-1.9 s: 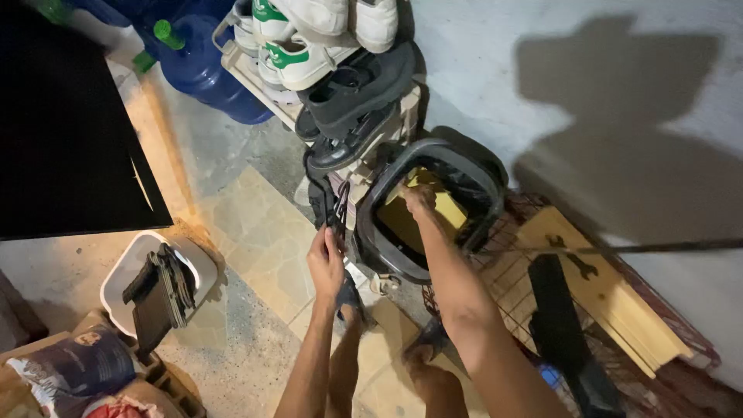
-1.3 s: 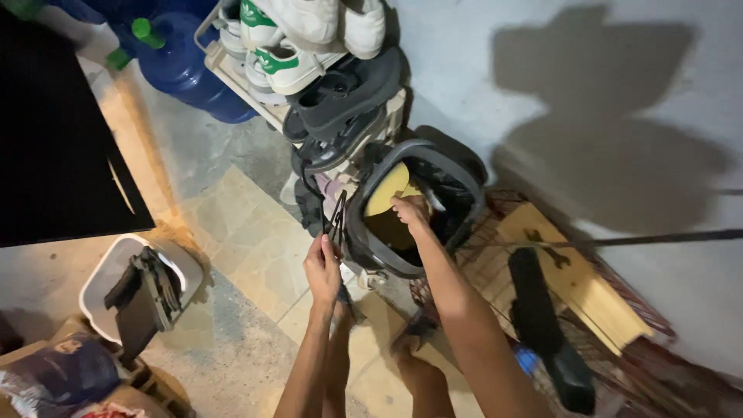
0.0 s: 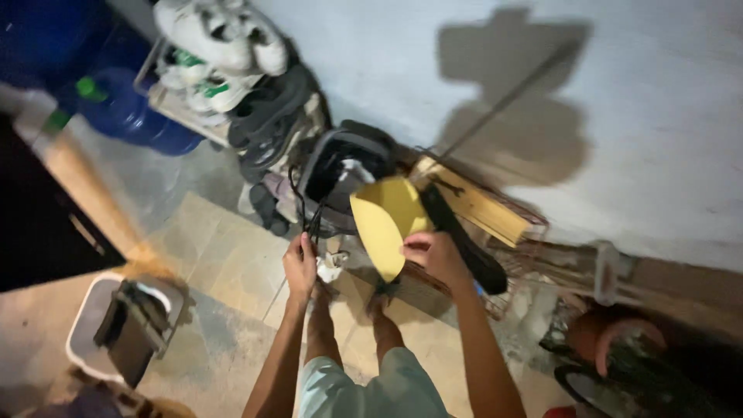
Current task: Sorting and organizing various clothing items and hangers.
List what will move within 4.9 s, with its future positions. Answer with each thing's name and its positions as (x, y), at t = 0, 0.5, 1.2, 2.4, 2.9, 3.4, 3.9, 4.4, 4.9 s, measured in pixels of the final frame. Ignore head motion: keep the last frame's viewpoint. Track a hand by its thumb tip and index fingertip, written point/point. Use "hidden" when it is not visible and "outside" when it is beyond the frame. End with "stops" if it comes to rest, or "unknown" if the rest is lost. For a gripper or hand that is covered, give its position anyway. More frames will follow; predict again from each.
yellow trash bin lid: (389, 223) (429, 229) (421, 233) (431, 238) (425, 237) (433, 230) (433, 230) (433, 230) (445, 239)
broken black hanger pieces: (306, 211) (324, 225) hidden hidden hidden hidden hidden (344, 174) (372, 189)
left hand: (304, 234)/(310, 250) (320, 241)/(326, 255) (339, 201)/(333, 200) (364, 263)/(364, 259) (340, 220)/(336, 221) (325, 192)/(324, 185) (331, 145)/(314, 134) (350, 174)/(350, 172) (398, 252)/(385, 252)
right hand: (401, 251)/(406, 246) (409, 264)/(418, 263) (420, 262)/(424, 266) (391, 252)/(389, 258) (384, 251)/(380, 256) (349, 208)/(350, 206) (370, 194)/(369, 192) (402, 223)/(401, 221) (479, 250)/(499, 245)

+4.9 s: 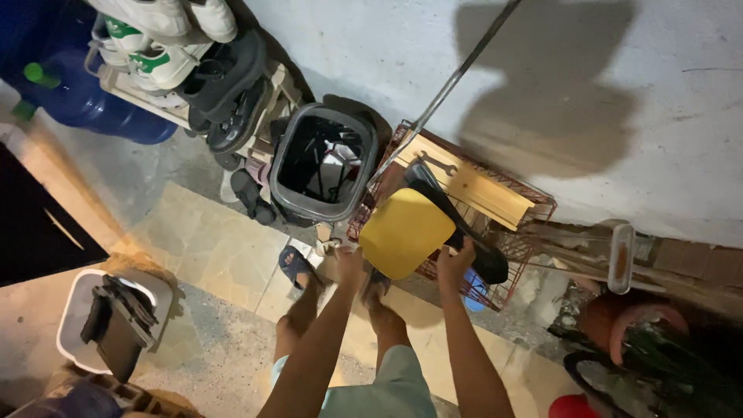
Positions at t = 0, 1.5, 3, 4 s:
yellow trash bin lid: (406, 233) (346, 208) (336, 156) (330, 158)
left hand: (361, 247)/(348, 247) (341, 247)/(335, 256) (339, 200)/(317, 202) (344, 192)/(343, 194)
right hand: (447, 243)/(468, 238) (389, 205)/(384, 196) (367, 127)/(362, 131) (357, 120)/(351, 124)

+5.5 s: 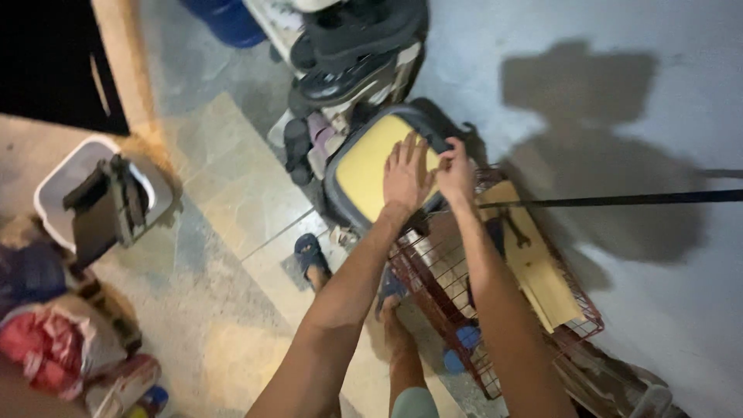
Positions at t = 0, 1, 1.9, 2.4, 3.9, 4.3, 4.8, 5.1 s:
yellow trash bin lid: (381, 166) (367, 177) (370, 178) (369, 173) (382, 180) stops
left hand: (435, 174)/(421, 137) (428, 179)/(410, 148) (431, 177)/(408, 138) (423, 179)/(405, 142) (343, 200)/(310, 194) (325, 206)/(343, 209) (335, 247)/(353, 232) (316, 276)/(305, 252)
right hand: (443, 159)/(449, 140) (420, 170)/(424, 144) (423, 169)/(430, 143) (415, 170)/(420, 152) (430, 178)/(459, 148) (424, 174)/(458, 163) (335, 209)/(328, 197) (315, 230)/(287, 256)

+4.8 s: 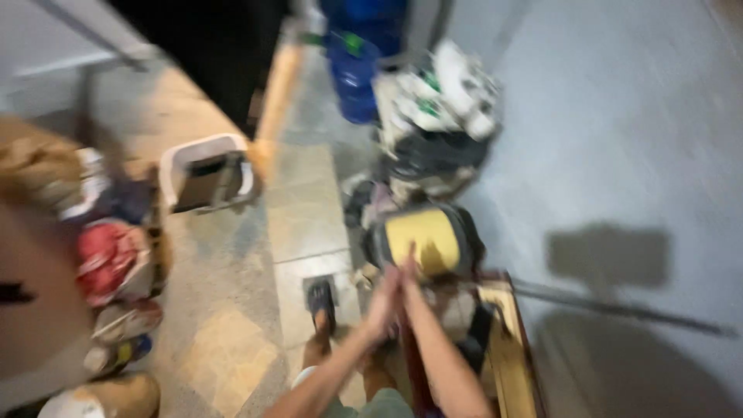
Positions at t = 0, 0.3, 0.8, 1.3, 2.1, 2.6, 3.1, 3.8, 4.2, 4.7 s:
left hand: (392, 269)/(406, 266) (361, 285)/(362, 262) (179, 280)/(194, 255) (40, 306)/(35, 292) outside outside outside outside outside outside
right hand: (401, 242)/(397, 230) (380, 249)/(349, 257) (228, 247)/(202, 242) (34, 303)/(30, 311) outside outside outside outside outside outside

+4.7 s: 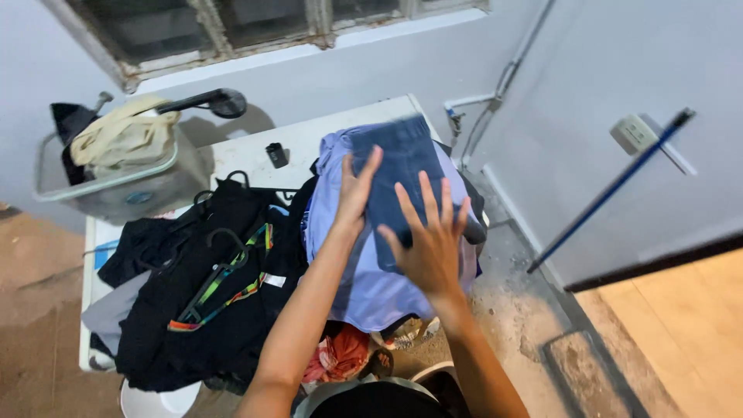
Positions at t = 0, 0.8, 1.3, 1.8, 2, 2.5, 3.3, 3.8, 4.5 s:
blue denim buttoned skirt: (401, 186) (440, 184) (407, 194) (397, 198) stops
black plastic hanger: (214, 279) (214, 279) (214, 279) (214, 279) (214, 279) (214, 279) (199, 257) (144, 276) (178, 171)
black shorts with multicolored waistband: (209, 311) (209, 311) (209, 311) (209, 311) (209, 311) (209, 311) (241, 297) (202, 318) (243, 307)
left hand: (374, 155)/(368, 149) (360, 199)/(346, 188) (369, 196)/(361, 180) (394, 197)/(392, 166) (398, 199)/(396, 167) (356, 241)/(353, 218) (162, 293)/(154, 288) (73, 307)/(58, 315) (122, 266)/(132, 287)
right hand: (378, 230)/(396, 186) (486, 189)/(478, 184) (469, 182)/(473, 152) (392, 188)/(396, 163) (393, 186)/(399, 160) (402, 192)/(412, 162) (244, 262)/(242, 230) (193, 262)/(190, 250) (270, 247)/(273, 238)

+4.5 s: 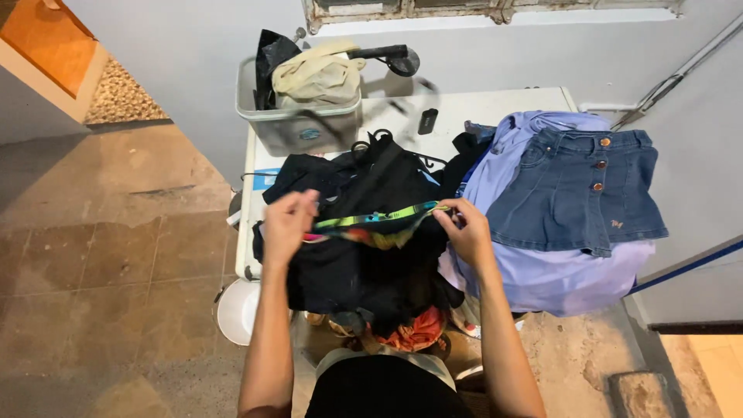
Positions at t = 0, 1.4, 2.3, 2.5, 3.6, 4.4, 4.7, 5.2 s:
black plastic hanger: (366, 116) (435, 239) outside outside outside (489, 416) hidden hidden
black shorts with multicolored waistband: (369, 261) (367, 256) (341, 237) stops
left hand: (313, 195)/(314, 216) (337, 227)/(343, 208) outside outside outside (470, 389)/(470, 386) (467, 390)/(464, 388) outside/(476, 415)
right hand: (437, 215)/(440, 207) (474, 242)/(466, 237) outside outside outside (466, 406)/(479, 407) (469, 402)/(484, 403) outside/(479, 414)

